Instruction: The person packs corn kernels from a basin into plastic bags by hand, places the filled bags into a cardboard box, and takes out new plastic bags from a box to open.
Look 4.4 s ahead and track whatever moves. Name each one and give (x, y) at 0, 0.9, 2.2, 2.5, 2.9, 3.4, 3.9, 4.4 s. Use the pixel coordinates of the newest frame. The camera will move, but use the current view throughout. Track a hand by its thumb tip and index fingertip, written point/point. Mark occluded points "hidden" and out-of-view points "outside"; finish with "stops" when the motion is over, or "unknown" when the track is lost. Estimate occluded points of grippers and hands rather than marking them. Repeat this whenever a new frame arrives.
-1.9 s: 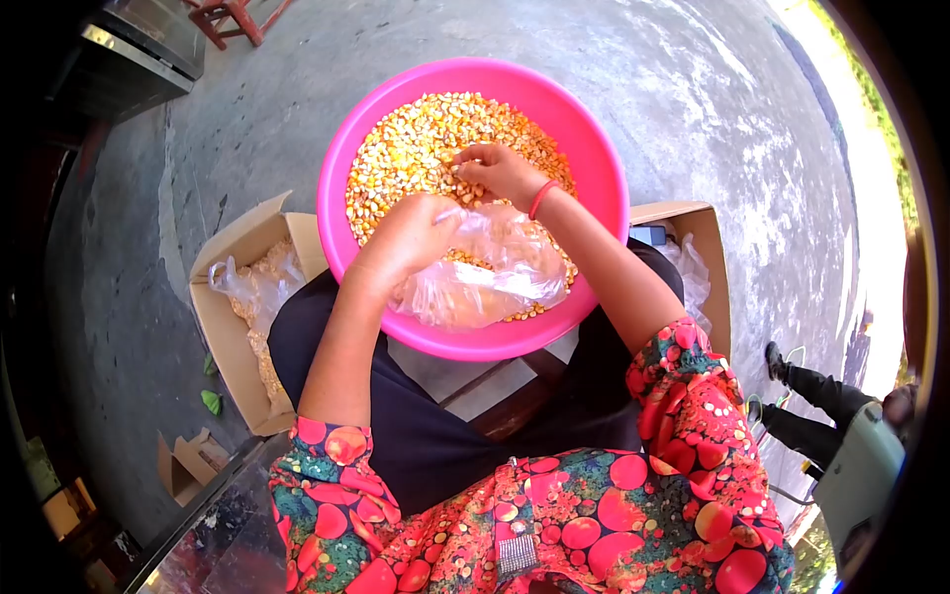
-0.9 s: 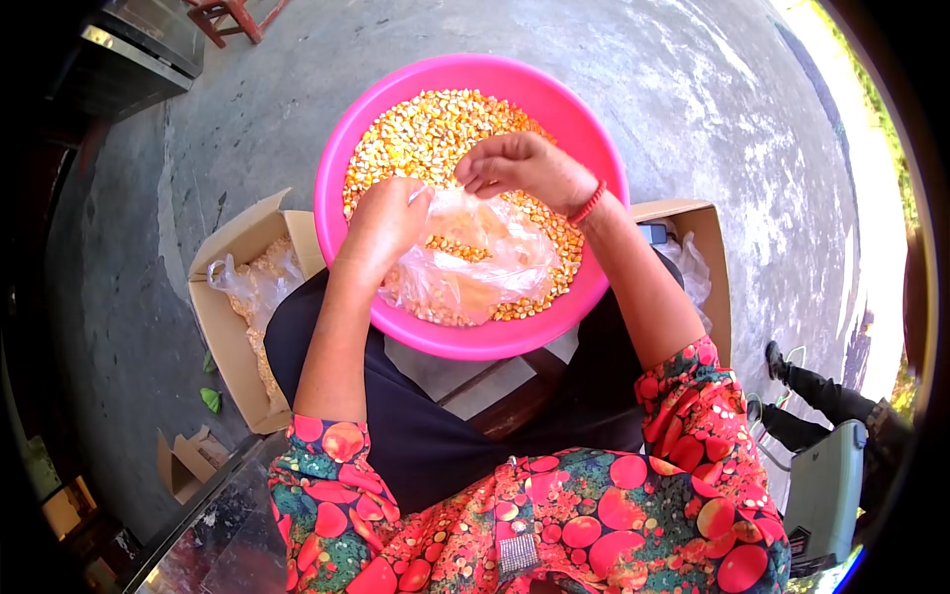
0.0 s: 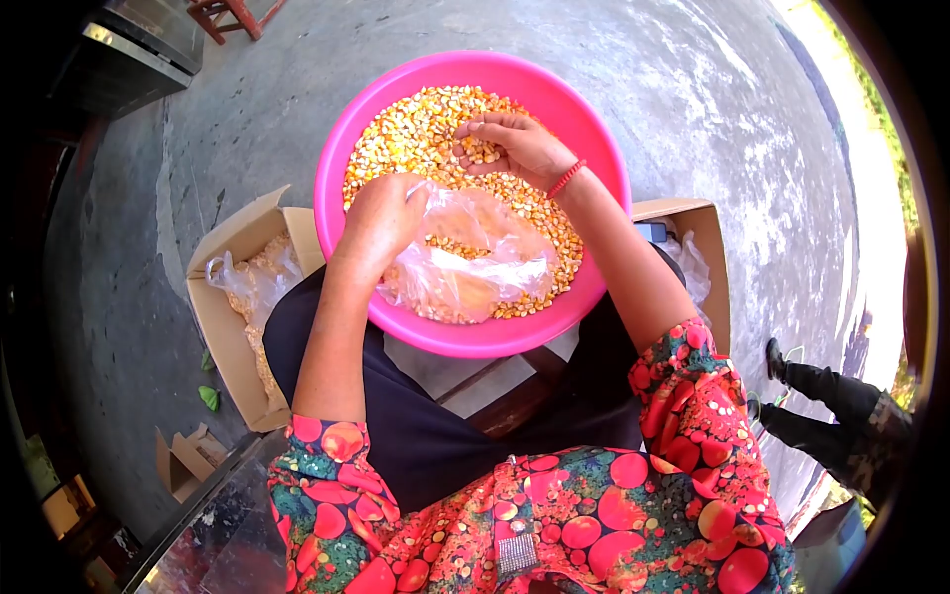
clear plastic bag: (468, 254) (474, 268) (467, 257) (475, 269) (473, 268) (464, 253) (481, 271) (478, 272)
left hand: (427, 188)/(418, 192) (457, 228)/(440, 239) (434, 195)/(427, 208) (460, 248)/(456, 247) (455, 228)/(448, 233) (424, 187)/(420, 194) (471, 242)/(464, 252) (465, 233)/(463, 241)
right hand: (471, 127)/(458, 136) (501, 134)/(492, 147) (468, 156)/(454, 178) (481, 160)/(483, 166) (447, 172)/(441, 172) (469, 143)/(450, 155) (488, 159)/(480, 162) (440, 179)/(436, 186)

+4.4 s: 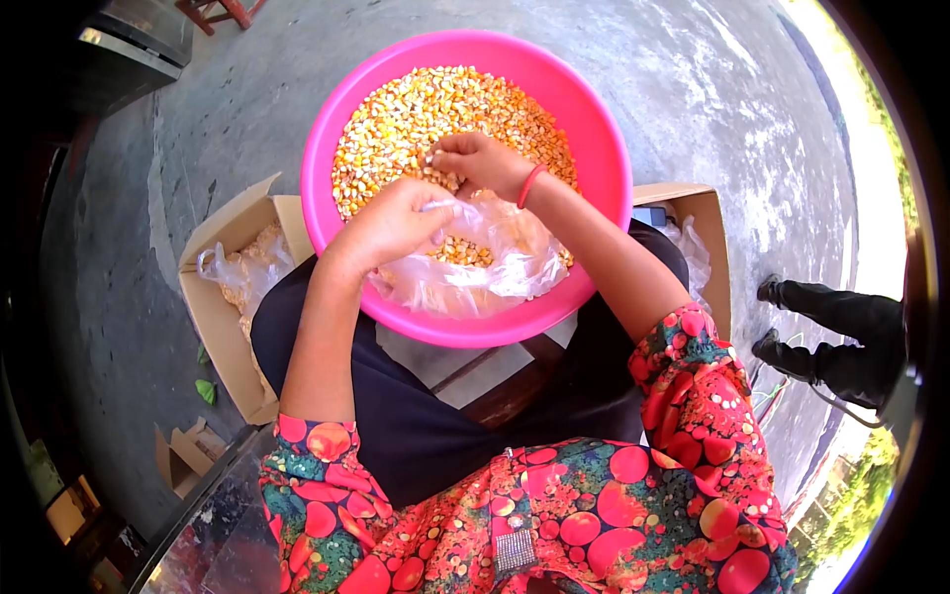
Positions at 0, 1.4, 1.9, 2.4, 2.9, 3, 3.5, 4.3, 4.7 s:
clear plastic bag: (472, 258) (467, 210) (469, 259) (452, 249) (450, 263) (449, 263) (488, 268) (481, 247) (465, 263)
left hand: (457, 217)/(456, 226) (403, 144)/(417, 146) (438, 227)/(441, 240) (439, 214)/(432, 203) (439, 211)/(443, 221) (438, 210)/(441, 218) (459, 228)/(457, 226) (432, 184)/(419, 198) (430, 178)/(419, 193)
right hand: (431, 162)/(428, 169) (505, 168)/(490, 175) (501, 227)/(483, 238) (495, 269)/(456, 246) (506, 324)/(500, 321) (519, 315)/(510, 318) (463, 168)/(474, 158) (475, 127)/(453, 135) (476, 229)/(433, 233)

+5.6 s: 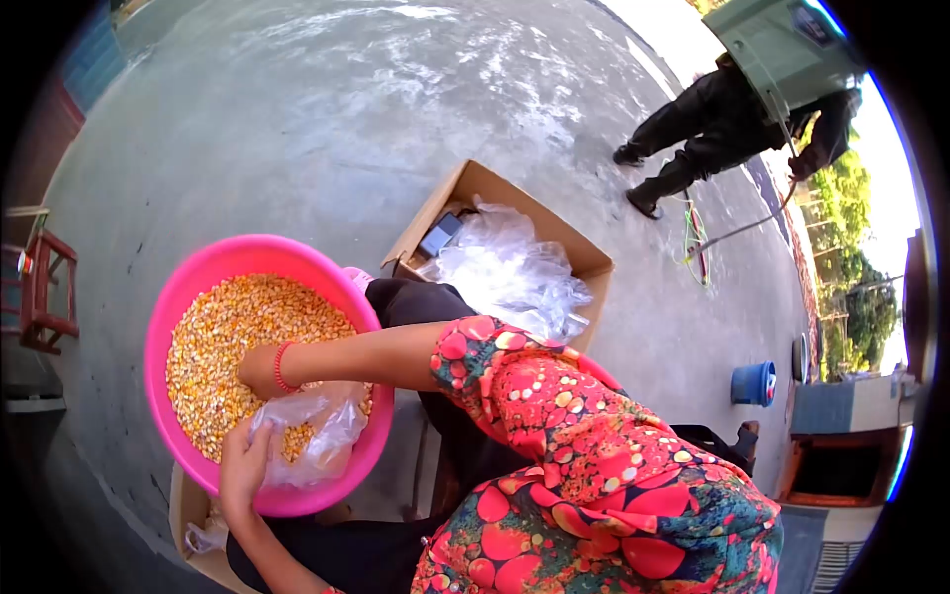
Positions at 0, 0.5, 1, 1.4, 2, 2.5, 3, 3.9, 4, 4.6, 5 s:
left hand: (270, 423)/(277, 433) (238, 406)/(249, 412) (236, 406)/(244, 414) (237, 405)/(245, 415) (240, 406)/(245, 409) (239, 408)/(246, 412) (241, 408)/(246, 412) (249, 407)/(253, 413) stops
right hand: (262, 390)/(265, 383) (220, 409)/(214, 411) (268, 435)/(259, 432) (275, 416)/(266, 410) (277, 409)/(269, 407) (285, 410)/(272, 403) stops

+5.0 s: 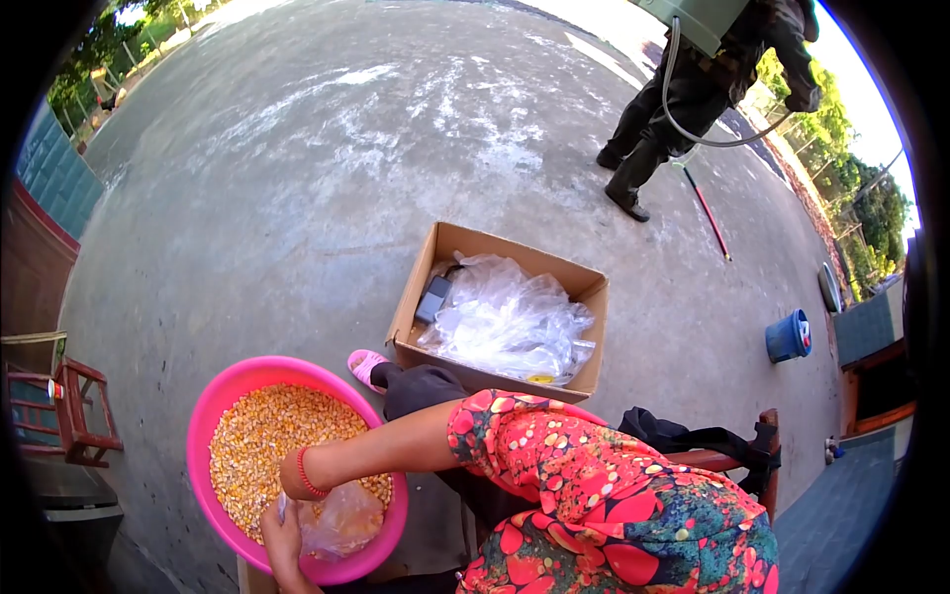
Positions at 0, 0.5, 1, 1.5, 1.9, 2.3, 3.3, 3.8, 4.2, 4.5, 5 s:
clear plastic bag: (338, 520) (340, 520) (340, 521) (340, 519) (340, 521) (341, 519) (339, 519) (321, 511) (312, 502) (316, 513) (308, 513)
left hand: (290, 502)/(295, 507) (294, 500)/(297, 508) (294, 501)/(298, 509) (304, 507)/(302, 504) (291, 500)/(298, 511) (296, 504)/(299, 510) (303, 507)/(302, 504) (267, 502)/(276, 500) (265, 504)/(275, 506) (264, 505)/(280, 512) (254, 510)/(269, 511)

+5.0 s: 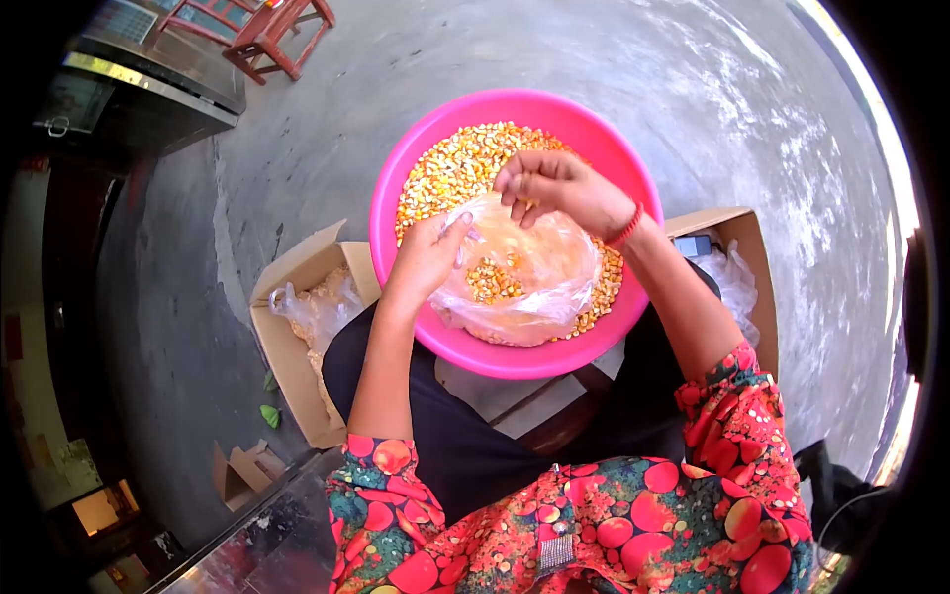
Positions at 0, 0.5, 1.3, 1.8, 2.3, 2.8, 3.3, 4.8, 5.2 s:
clear plastic bag: (514, 275) (506, 267) (530, 270) (523, 264) (505, 282) (513, 247) (508, 186) (555, 171) (566, 179)
left hand: (467, 217)/(471, 233) (458, 211)/(470, 230) (482, 229)/(495, 249) (476, 219)/(491, 234) (481, 210)/(486, 227) (457, 202)/(472, 214) (420, 195)/(419, 188) (539, 211)/(530, 176) (551, 239)/(519, 163)
right hand: (515, 185)/(502, 192) (524, 238)/(533, 236) (529, 228)/(526, 222) (530, 150)/(526, 162) (508, 258)/(495, 243) (567, 209)/(547, 196) (616, 109)/(599, 88) (523, 266)/(512, 230) (521, 253)/(513, 222)

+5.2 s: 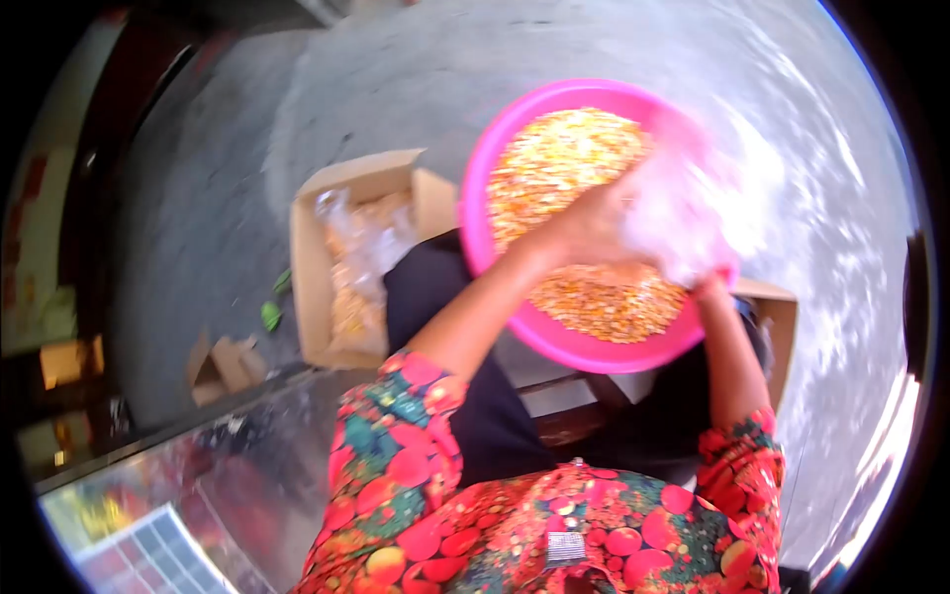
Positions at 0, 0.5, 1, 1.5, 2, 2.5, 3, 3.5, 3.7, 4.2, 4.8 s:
clear plastic bag: (686, 211) (617, 294) (367, 188) (314, 187) (348, 188) (408, 208) hidden hidden hidden hidden hidden
left hand: (658, 262)/(647, 174) (648, 208)/(663, 209) (401, 155)/(405, 139) (321, 173)/(315, 164) (343, 187)/(338, 182) (420, 209)/(418, 210) (424, 211)/(424, 205) (391, 186)/(390, 178) (404, 194)/(407, 186) (545, 304)/(555, 293) (635, 404)/(641, 393)
right hand: (613, 261)/(614, 227) (629, 225)/(627, 211) (692, 146)/(680, 136) (663, 166)/(657, 165) (662, 169)/(658, 169) (656, 168)/(652, 167) (661, 173)/(659, 165) (643, 213)/(643, 207) (750, 215)/(748, 205) (705, 402)/(703, 401) (683, 366)/(682, 363)

